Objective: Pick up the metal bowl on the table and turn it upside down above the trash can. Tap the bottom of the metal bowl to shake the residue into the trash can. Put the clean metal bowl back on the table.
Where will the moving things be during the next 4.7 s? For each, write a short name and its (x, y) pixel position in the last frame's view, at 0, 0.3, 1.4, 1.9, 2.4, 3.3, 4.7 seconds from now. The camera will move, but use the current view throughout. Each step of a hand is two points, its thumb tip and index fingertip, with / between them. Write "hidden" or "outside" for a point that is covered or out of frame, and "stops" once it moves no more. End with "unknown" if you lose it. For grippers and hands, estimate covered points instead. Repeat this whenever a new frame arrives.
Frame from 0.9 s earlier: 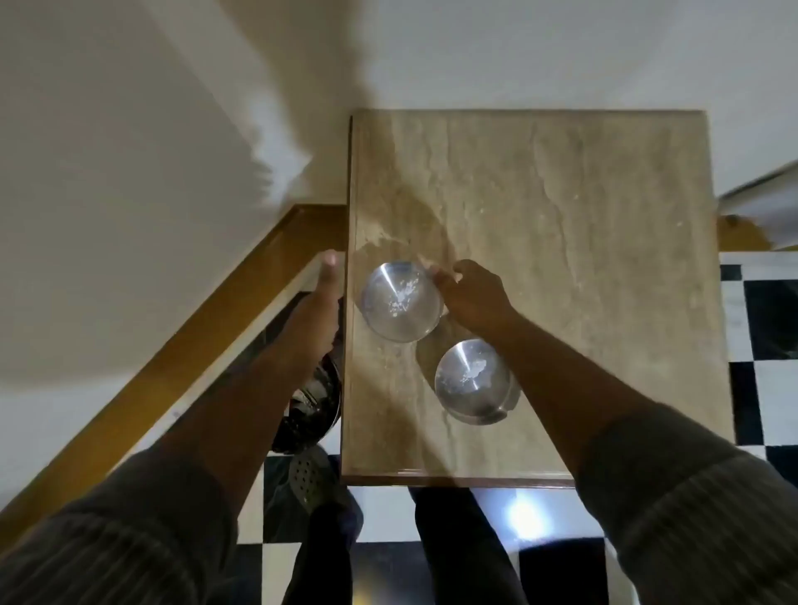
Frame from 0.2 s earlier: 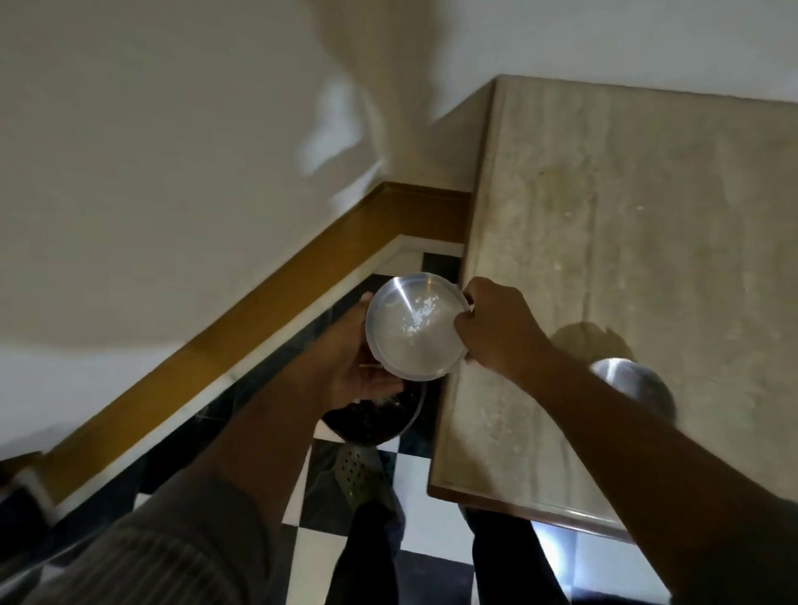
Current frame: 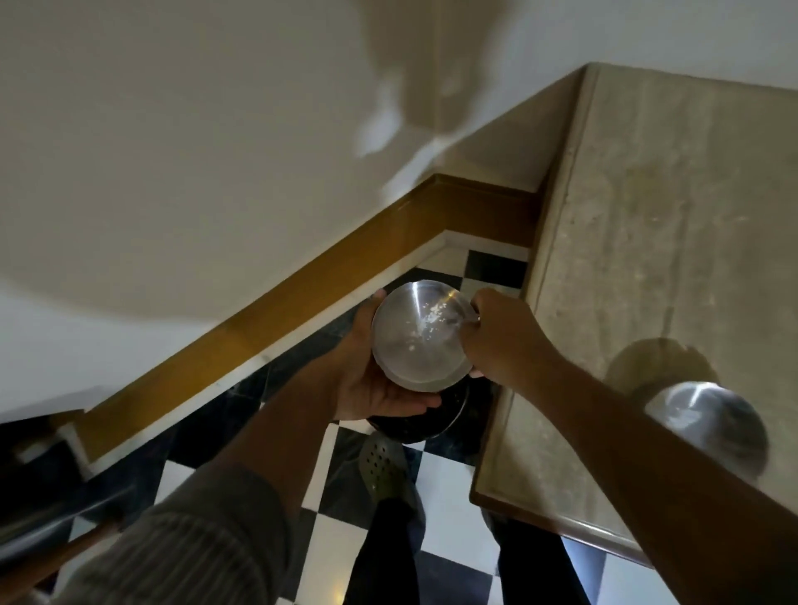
round steel bowl: (424, 336) (377, 343) (408, 385) (417, 360) (404, 362) (451, 325) (634, 306)
round steel bowl: (707, 430) (707, 430) (707, 430) (707, 430) (707, 430) (707, 430) (688, 439)
left hand: (385, 295)/(430, 356) (347, 306)/(396, 352) (406, 440)/(401, 337) (424, 412)/(398, 316) (413, 410)/(388, 314) (396, 318)/(419, 317) (658, 404)/(664, 405)
right hand: (464, 324)/(463, 319) (407, 323)/(413, 336) (415, 466)/(418, 351) (404, 434)/(417, 314) (439, 450)/(420, 364) (499, 299)/(497, 325) (736, 419)/(727, 419)

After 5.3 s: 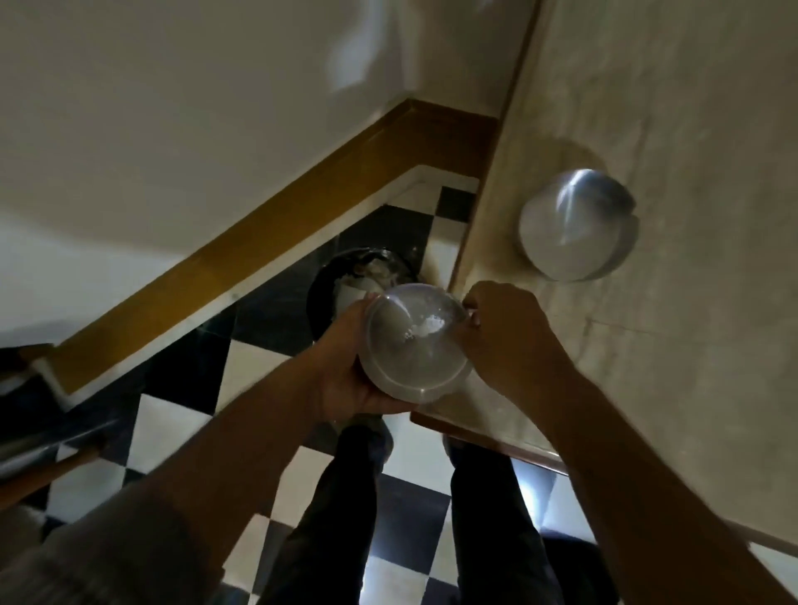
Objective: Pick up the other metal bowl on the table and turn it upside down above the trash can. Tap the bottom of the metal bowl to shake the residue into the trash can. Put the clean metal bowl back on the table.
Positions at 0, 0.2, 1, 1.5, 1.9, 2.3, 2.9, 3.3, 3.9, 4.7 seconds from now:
round steel bowl: (416, 342) (362, 325) (364, 301) (372, 299) (361, 292) (364, 285) (344, 302) (341, 290) (438, 322) (619, 370)
left hand: (397, 302)/(418, 330) (331, 286)/(365, 336) (360, 330)/(350, 270) (370, 343)/(355, 259) (360, 335)/(343, 249) (360, 329)/(341, 242) (343, 349)/(328, 273) (346, 331)/(328, 260) (385, 276)/(402, 284) (609, 335)/(636, 352)
right hand: (454, 309)/(462, 312) (391, 293)/(391, 301) (381, 318)/(365, 247) (364, 411)/(366, 325) (345, 392)/(348, 295) (352, 393)/(346, 286) (352, 391)/(343, 303) (362, 329)/(346, 291) (498, 319)/(480, 326) (685, 383)/(658, 391)

